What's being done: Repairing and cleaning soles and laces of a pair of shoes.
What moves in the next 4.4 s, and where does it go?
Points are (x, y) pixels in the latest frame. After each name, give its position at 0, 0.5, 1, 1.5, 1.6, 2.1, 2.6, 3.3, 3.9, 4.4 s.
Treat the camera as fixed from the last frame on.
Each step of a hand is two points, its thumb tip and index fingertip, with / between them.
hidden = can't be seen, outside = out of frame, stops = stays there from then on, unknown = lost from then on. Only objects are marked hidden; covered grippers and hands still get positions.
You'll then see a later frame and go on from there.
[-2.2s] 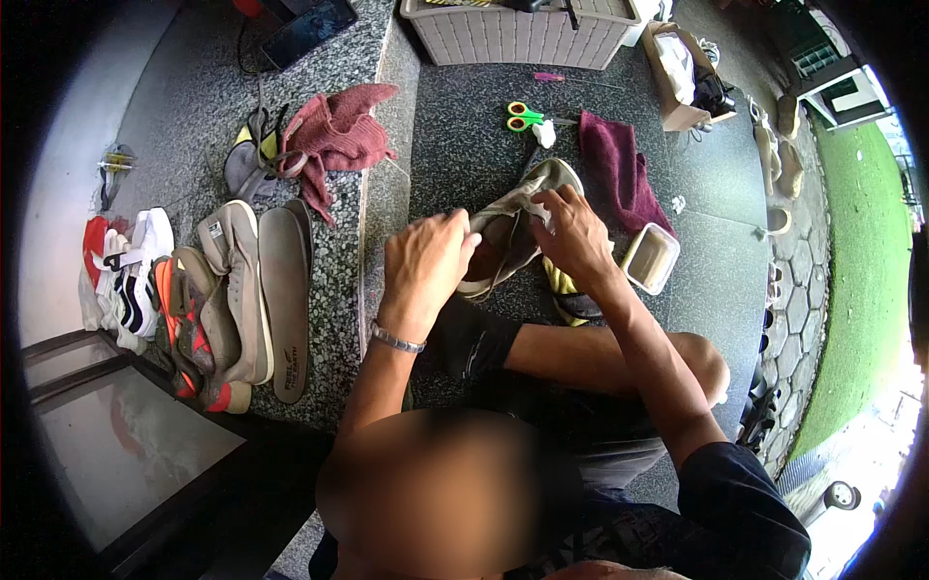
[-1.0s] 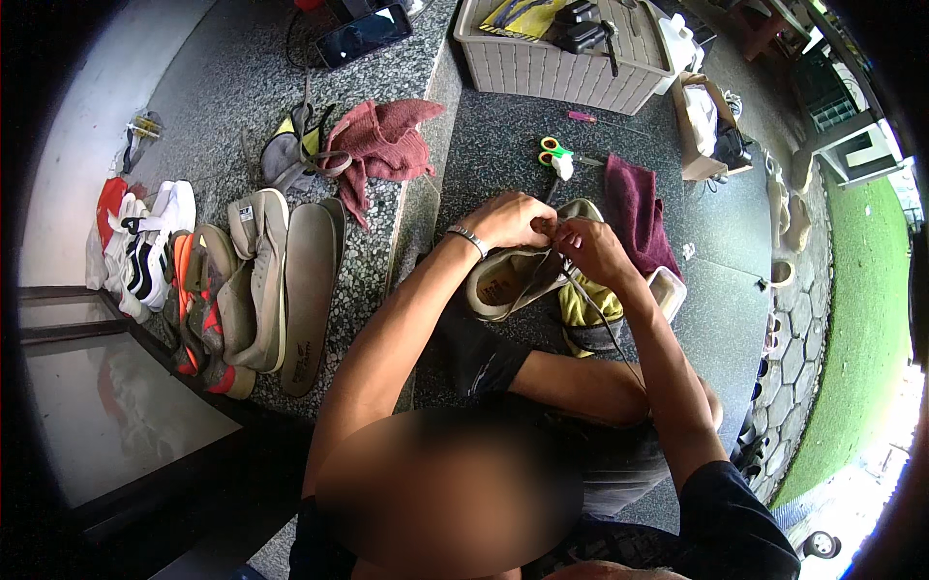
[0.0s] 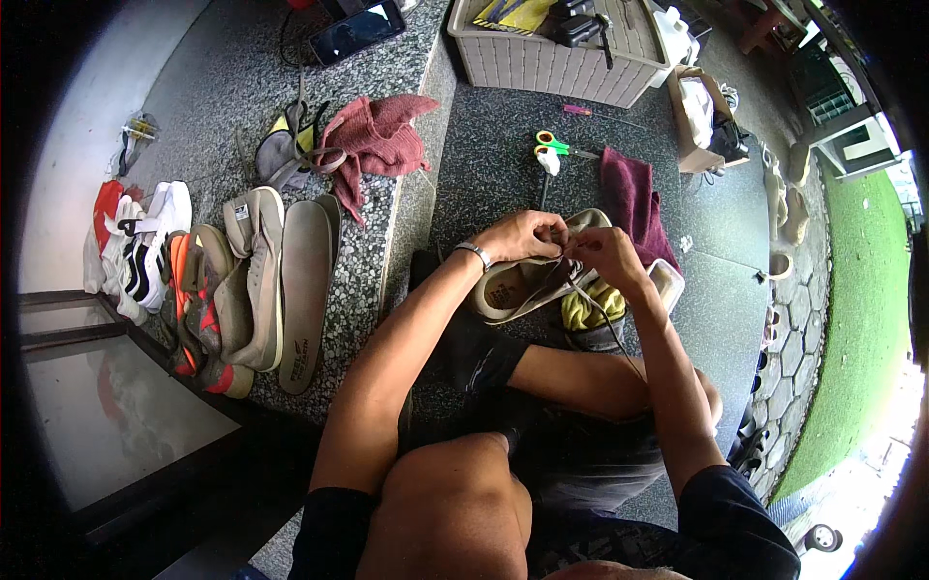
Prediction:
olive-grey sneaker: (546, 268) (547, 273) (547, 270) (538, 266) (538, 264) (539, 259) (540, 257) (532, 252) (529, 254) (530, 245)
grey shoelace: (581, 289) (583, 292) (567, 279) (539, 246) (539, 244) (560, 268) (582, 286) (573, 277) (570, 269) (537, 239)
left hand: (562, 256)/(564, 243) (558, 262)/(560, 243) (549, 266)/(544, 236) (540, 263)/(537, 225) (537, 260)/(535, 222) (520, 258)/(520, 218) (524, 255)/(528, 224) (506, 239)/(509, 223) (507, 238)/(506, 232) (502, 237)/(504, 223)
right hand: (571, 251)/(571, 246) (566, 254)/(573, 241) (559, 248)/(567, 244) (541, 232)/(551, 234) (536, 229)/(550, 231) (549, 238)/(539, 226) (569, 211)/(578, 200) (534, 218)/(533, 211) (538, 233)/(531, 215) (557, 244)/(556, 240)

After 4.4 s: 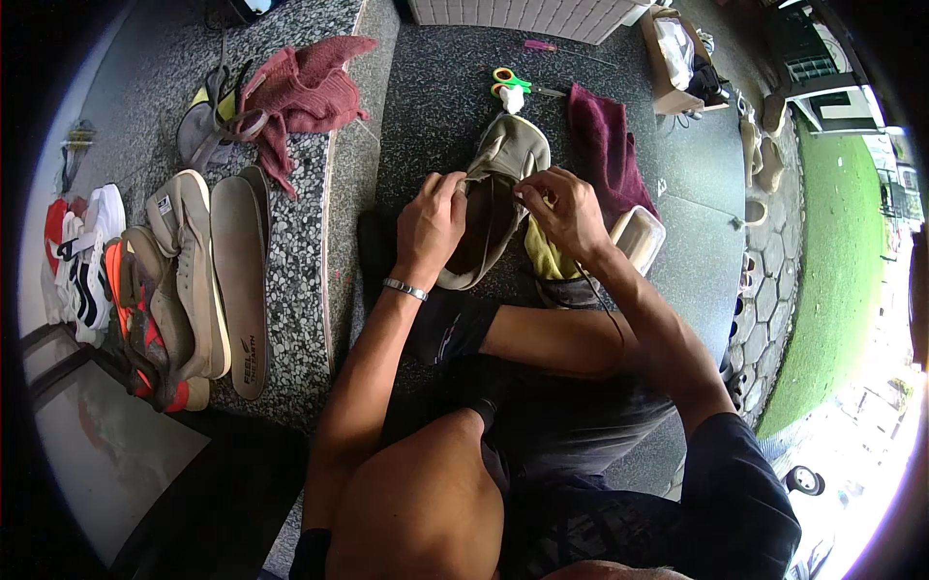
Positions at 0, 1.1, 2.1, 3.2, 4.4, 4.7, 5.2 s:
olive-grey sneaker: (493, 196) (486, 202) (500, 200) (508, 208) stops
grey shoelace: (501, 188) (440, 187) (512, 215) (451, 188) (576, 235) (583, 270) (577, 281)
left hand: (460, 189)/(462, 173) (391, 199)/(393, 224) (486, 196)/(474, 183) (335, 181)/(319, 193) (186, 33)/(257, 2) outside (593, 447)/(629, 413)
right hand: (523, 193)/(522, 188) (508, 201)/(525, 173) (530, 241)/(534, 237) (545, 208)/(553, 212) (856, 265)/(816, 260) (878, 427)/(838, 383) (557, 193)/(571, 216)

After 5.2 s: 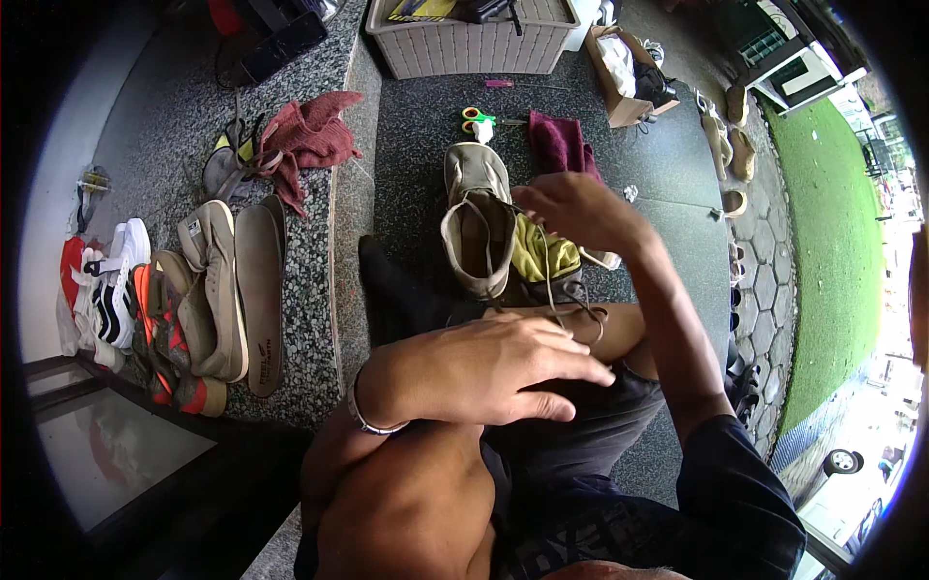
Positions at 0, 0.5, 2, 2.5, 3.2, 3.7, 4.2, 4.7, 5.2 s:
grey shoelace: (549, 268) (523, 288) (553, 260) (558, 257) (510, 302) (523, 266) (531, 257) (509, 241) (449, 191)
left hand: (570, 392)/(602, 359) (457, 213)/(445, 209) (469, 193)/(468, 193) (474, 186)/(463, 191) (465, 207)/(460, 203) (473, 193)/(486, 141) (474, 204)/(497, 152) (486, 221)/(487, 162) (352, 148)/(377, 159)
right hand: (516, 193)/(537, 215) (479, 193)/(478, 187) (487, 197)/(483, 213) (483, 218)/(492, 250) (474, 221)/(465, 237) (482, 219)/(479, 252) (490, 233)/(493, 261) (512, 260)/(512, 281) (562, 238)/(532, 246)

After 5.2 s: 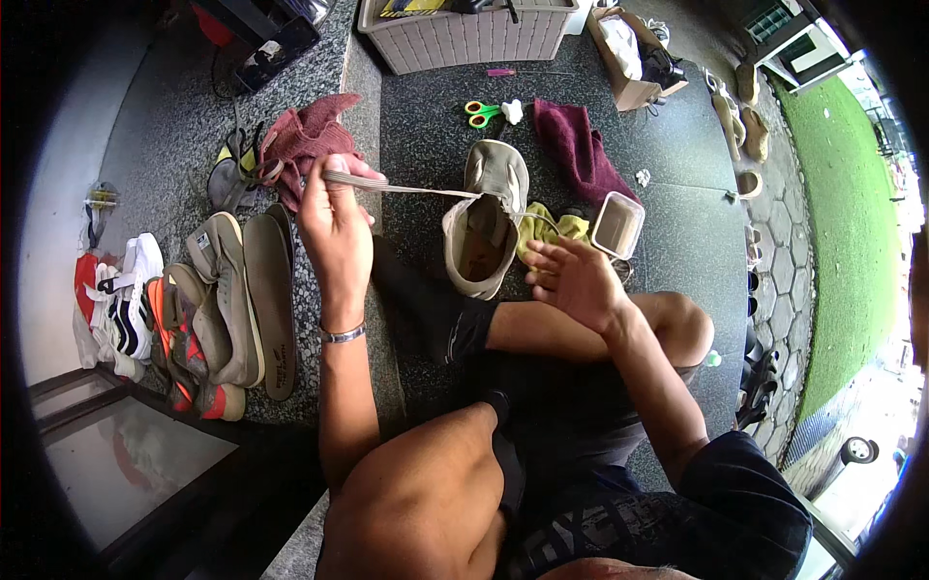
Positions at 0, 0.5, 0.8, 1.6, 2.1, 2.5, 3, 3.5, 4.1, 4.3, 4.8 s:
olive-grey sneaker: (486, 217) (486, 217) (486, 217) (486, 217) (486, 217) (497, 213) (483, 216) (490, 213) (486, 222) (485, 245) (485, 245)
grey shoelace: (443, 193) (434, 204) (464, 221) (465, 218) (596, 327) (524, 267) (508, 269) (556, 292) (516, 248) (481, 257) (389, 303)
left hand: (338, 161)/(366, 169) (226, 172)/(289, 175) outside unknown
right hand: (563, 231)/(534, 240) (582, 166)/(553, 178) (585, 49)/(560, 99) (674, 193)/(640, 174) (538, 252)/(531, 240) (487, 223)/(487, 211) (471, 189)/(482, 196) (478, 212)/(479, 236) (544, 236)/(549, 228) (563, 265)/(559, 277) (580, 215)/(558, 219)

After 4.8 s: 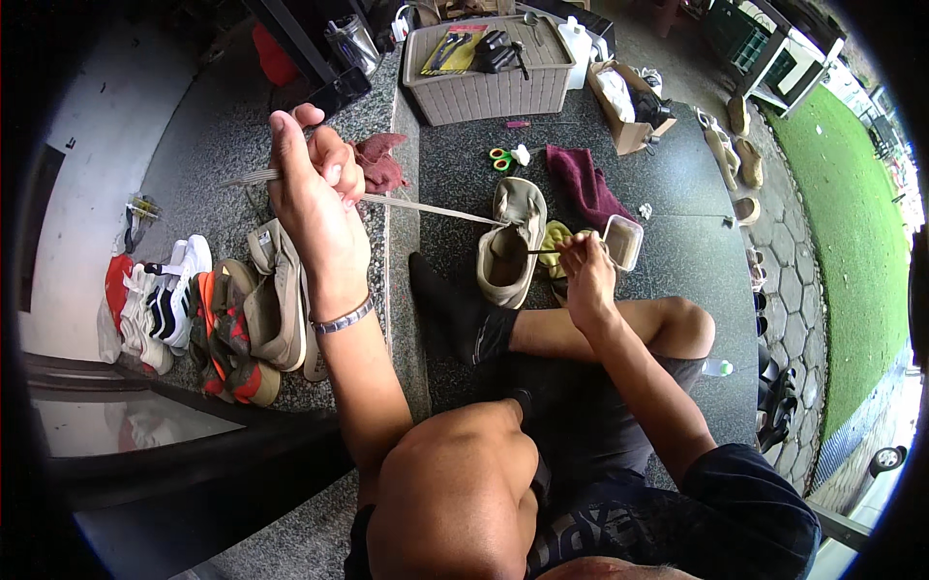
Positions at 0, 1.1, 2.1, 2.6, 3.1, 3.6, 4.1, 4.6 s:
olive-grey sneaker: (511, 241) (511, 241) (511, 241) (500, 247) (526, 246) (535, 240) (535, 248) (535, 248)
grey shoelace: (457, 215) (592, 264) (535, 225) (543, 281) (531, 239) (561, 266) (557, 244) (621, 316)
left hand: (270, 117)/(318, 109) outside outside (512, 215)/(523, 176) (510, 229)/(529, 214) (530, 240)/(542, 236) (478, 83)/(519, 115) unknown

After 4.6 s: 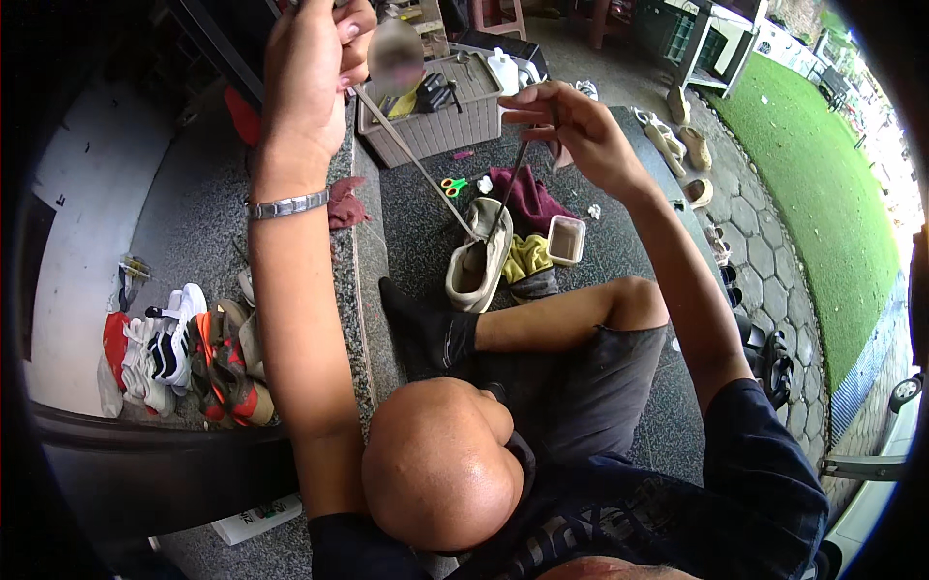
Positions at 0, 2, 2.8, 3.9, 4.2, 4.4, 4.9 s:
olive-grey sneaker: (480, 254) (484, 259) (491, 265) (501, 260) (500, 259) (500, 250) (482, 253)
grey shoelace: (472, 235) (496, 294) (486, 288) (497, 269) (493, 268) (495, 286) (475, 219)
left hand: outside (491, 256)/(488, 233) (501, 261)/(488, 236) (492, 256)/(498, 243) (492, 256)/(499, 241) (497, 260)/(501, 251) (382, 134)/(415, 160)
right hand: (548, 124)/(521, 101) (485, 210)/(506, 218) (475, 215)/(492, 217) (490, 276)/(497, 288) (486, 279)/(494, 293) (494, 281)/(503, 304) (528, 340)/(508, 338)

